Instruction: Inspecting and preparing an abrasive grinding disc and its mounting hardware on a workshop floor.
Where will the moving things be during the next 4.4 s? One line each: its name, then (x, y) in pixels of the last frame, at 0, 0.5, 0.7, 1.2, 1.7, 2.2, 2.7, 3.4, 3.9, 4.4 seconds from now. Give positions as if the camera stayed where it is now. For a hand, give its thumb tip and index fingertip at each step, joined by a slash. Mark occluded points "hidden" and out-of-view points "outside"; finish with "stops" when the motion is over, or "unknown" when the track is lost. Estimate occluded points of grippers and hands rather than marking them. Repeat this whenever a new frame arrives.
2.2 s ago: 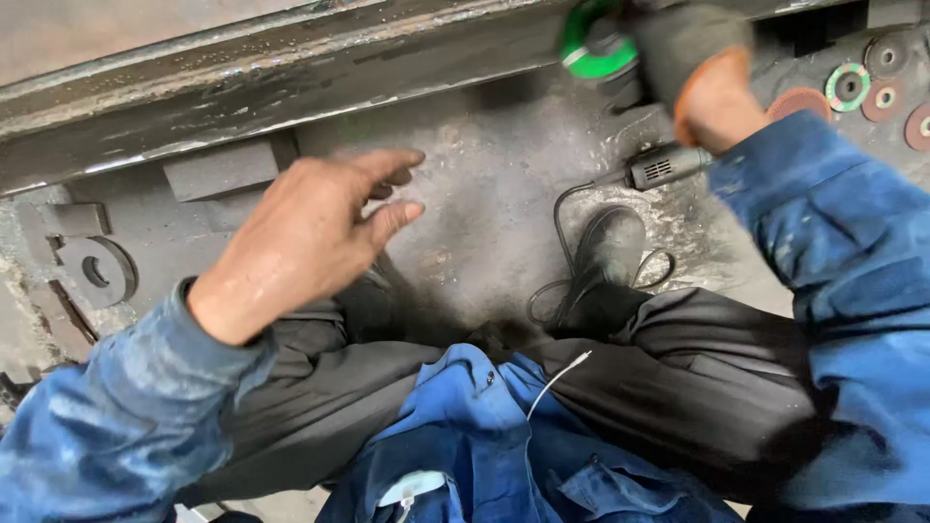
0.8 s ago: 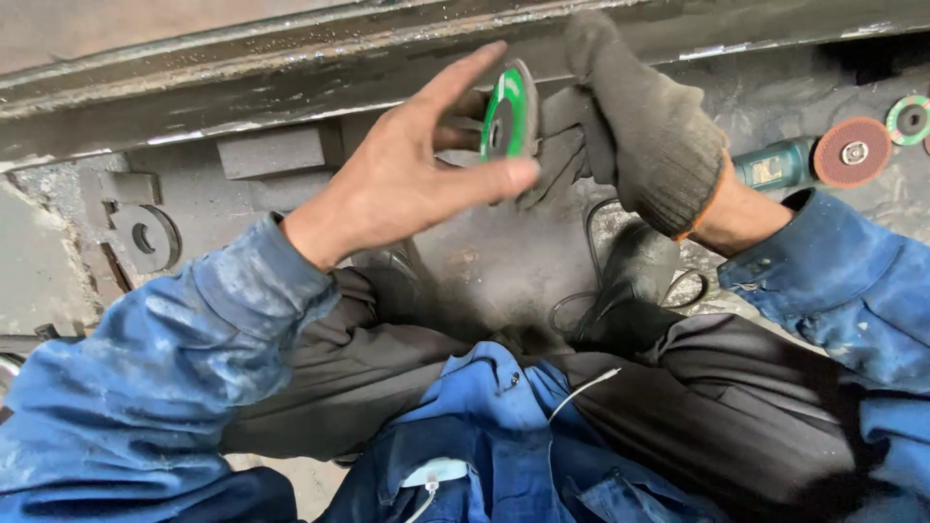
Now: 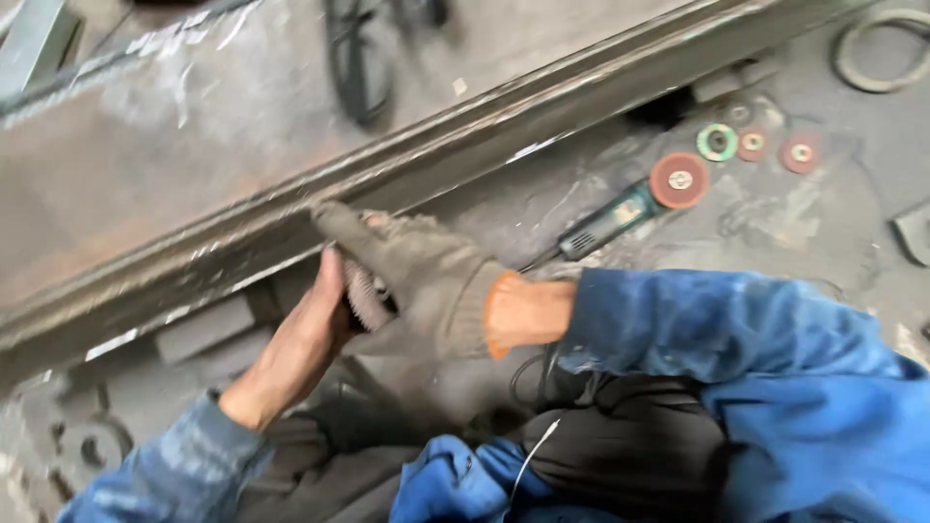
green-backed abrasive flap disc: (365, 295) (386, 301) (382, 294) (368, 274) (329, 266) (366, 291) (374, 286) (410, 290) (366, 256) (404, 257)
grey work glove with orange cuff: (421, 283) (443, 294) (441, 294) (441, 292) (446, 292) (440, 306) (444, 298) (448, 267) (448, 261) (502, 248)
left hand: (335, 257)/(400, 253) (355, 271)/(409, 266) (350, 268)/(404, 264) (355, 284)/(333, 225) (315, 279)/(281, 207) (334, 260)/(329, 245) (351, 275)/(344, 245) (370, 292)/(360, 216) (398, 309)/(324, 195) (402, 288)/(350, 198)
right hand: (358, 309)/(330, 196) (378, 293)/(362, 237) (379, 318)/(363, 240) (363, 341)/(348, 224) (367, 355)/(342, 247) (363, 367)/(351, 248) (365, 362)/(354, 229) (390, 271)/(376, 230) (404, 244)/(402, 220) (426, 241)/(429, 241)

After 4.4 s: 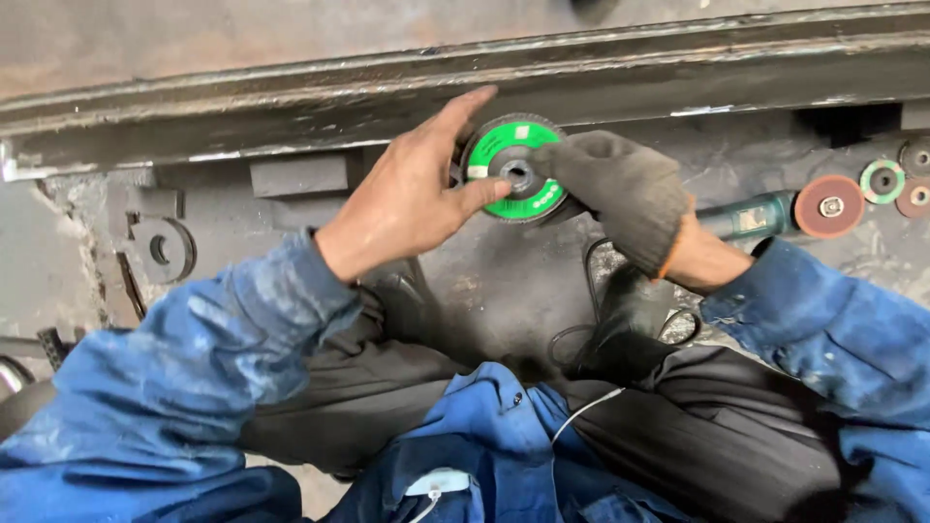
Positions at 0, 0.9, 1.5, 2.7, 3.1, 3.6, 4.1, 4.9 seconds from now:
green-backed abrasive flap disc: (516, 170) (525, 158) (503, 159) (574, 148) (552, 189) (490, 173) (452, 188) (254, 8)
grey work glove with orange cuff: (622, 192) (626, 180) (623, 189) (679, 170) (662, 169) (628, 175) (612, 177) outside
left hand: (508, 200)/(485, 85) (514, 184)/(491, 154) (498, 188)/(479, 165) (554, 171)/(555, 143) (572, 175)/(597, 116) (540, 124)/(520, 128) (514, 164)/(488, 155) outside
right hand: (545, 159)/(540, 163) (507, 183)/(523, 101) (534, 186)/(533, 106) (593, 166)/(603, 85) (607, 174)/(605, 108) (625, 209)/(617, 143) (630, 238)/(614, 169) (618, 262)/(590, 205)

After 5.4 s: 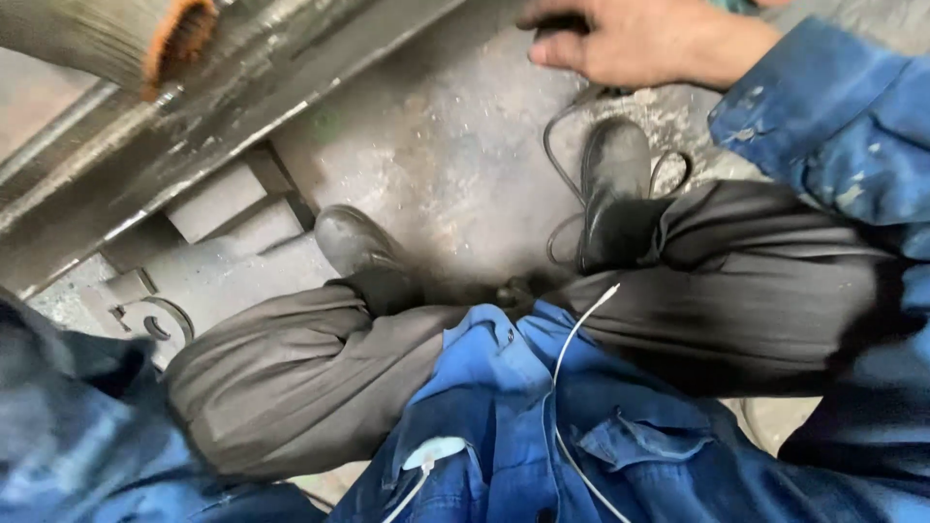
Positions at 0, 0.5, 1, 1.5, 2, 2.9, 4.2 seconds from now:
green-backed abrasive flap disc: (291, 110) (482, 176) (449, 127) (452, 143) (443, 142) (450, 131) (441, 96)
left hand: (76, 57)/(49, 24) (473, 157)/(471, 130) (458, 131)/(445, 117) (451, 140)/(441, 80) (441, 147)/(440, 71) (454, 134)/(452, 75) (417, 108)/(409, 78)
right hand: (537, 68)/(528, 24) (494, 163)/(495, 151) (522, 142)/(486, 59) (502, 154)/(458, 66) (488, 153)/(461, 112) (463, 126)/(458, 98) (466, 88)/(451, 55)

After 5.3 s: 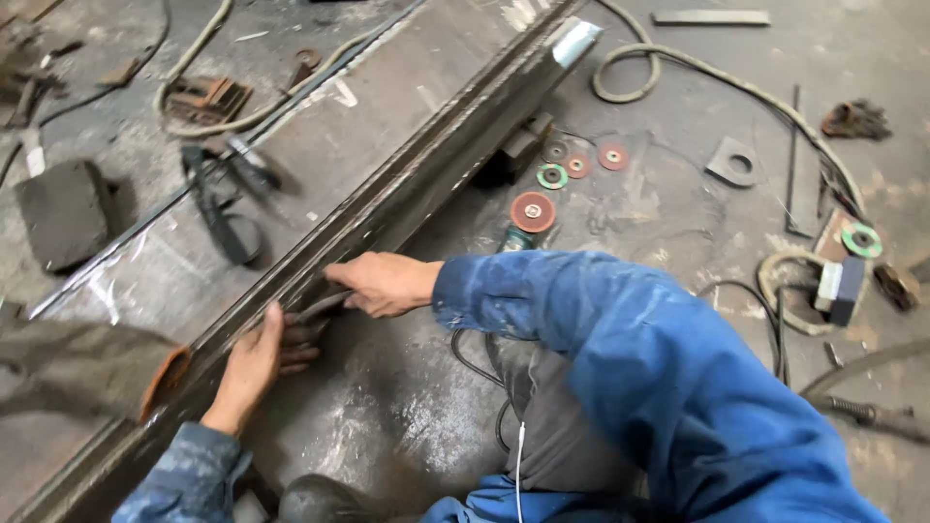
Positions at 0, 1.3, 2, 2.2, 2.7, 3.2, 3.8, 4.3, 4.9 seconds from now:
green-backed abrasive flap disc: (323, 307) (315, 321) (328, 327) (323, 327) (314, 327) (322, 323) (327, 321) (335, 325) (324, 332)
left hand: (270, 308)/(293, 315) (320, 326)/(303, 290) (326, 326)/(316, 298) (352, 349)/(315, 287) (355, 352)/(309, 289) (356, 356)/(321, 280) (353, 362)/(319, 297) (337, 338)/(328, 334) (341, 340)/(324, 306)
right hand: (348, 310)/(345, 286) (374, 324)/(332, 262) (348, 300)/(346, 273) (345, 297)/(343, 280) (321, 297)/(316, 286) (318, 332)/(332, 275) (337, 289)/(343, 273) (340, 318)/(334, 288) (364, 328)/(330, 310)

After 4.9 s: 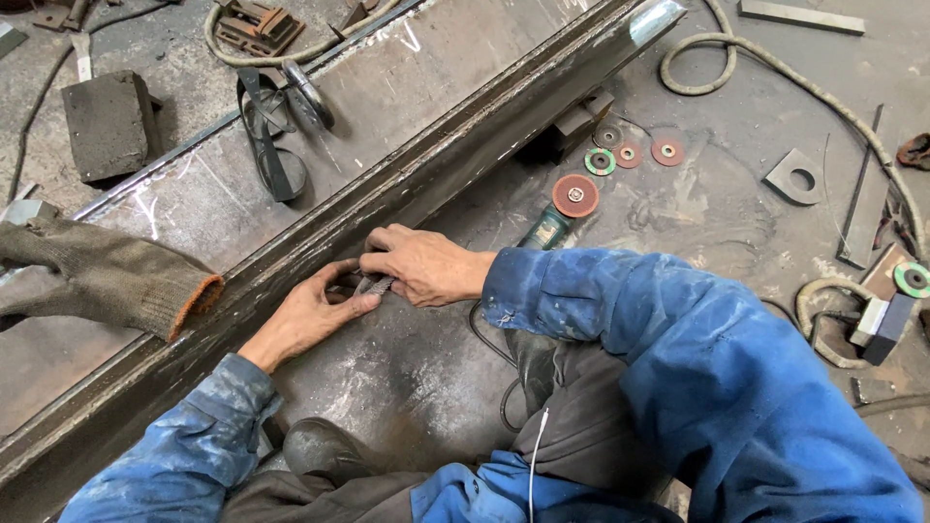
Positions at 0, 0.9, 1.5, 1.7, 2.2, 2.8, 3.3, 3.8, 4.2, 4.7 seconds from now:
green-backed abrasive flap disc: (372, 286) (374, 278) (416, 295) (416, 295) (416, 295) (439, 284) (384, 305) (317, 324) (355, 320) (371, 320)
left hand: (374, 300)/(357, 264) (384, 327)/(360, 247) (357, 298)/(350, 268) (356, 293)/(349, 261) (339, 319)/(325, 281) (338, 318)/(325, 283) (376, 327)/(359, 283) (404, 318)/(393, 309) (409, 323)/(400, 314) (408, 328)/(401, 326)
right hand: (398, 291)/(368, 268) (390, 255)/(377, 241) (393, 265)/(384, 253) (409, 262)/(397, 237) (462, 198)/(462, 190) (488, 277)/(468, 270) (442, 299)/(451, 286) (405, 310)/(406, 292) (416, 311)/(423, 293) (424, 315)/(422, 297)

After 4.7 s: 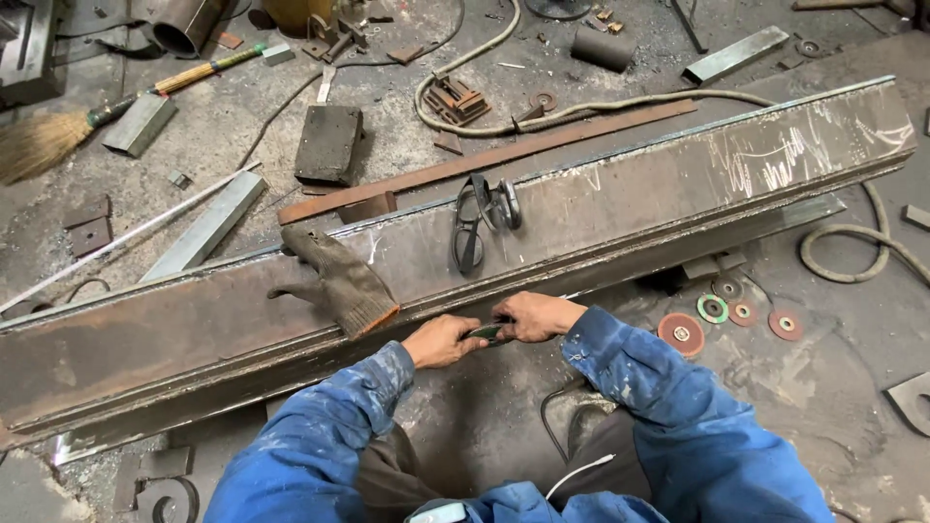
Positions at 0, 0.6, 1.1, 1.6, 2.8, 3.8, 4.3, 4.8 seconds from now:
green-backed abrasive flap disc: (487, 331) (508, 327) (504, 331) (466, 297) (488, 365) (499, 317) (508, 310) (511, 310)
left hand: (485, 344)/(478, 339) (492, 363)/(474, 301) (483, 361)/(462, 303) (425, 302)/(455, 318) (503, 348)/(503, 334) (487, 331)/(484, 316) (488, 338)/(486, 315) (495, 336)/(493, 314)
right hand: (499, 337)/(501, 322) (485, 312)/(478, 296) (474, 299)/(469, 297) (469, 314)/(472, 312) (515, 352)/(525, 333) (502, 329)/(501, 293) (513, 347)/(508, 309) (524, 360)/(524, 327)

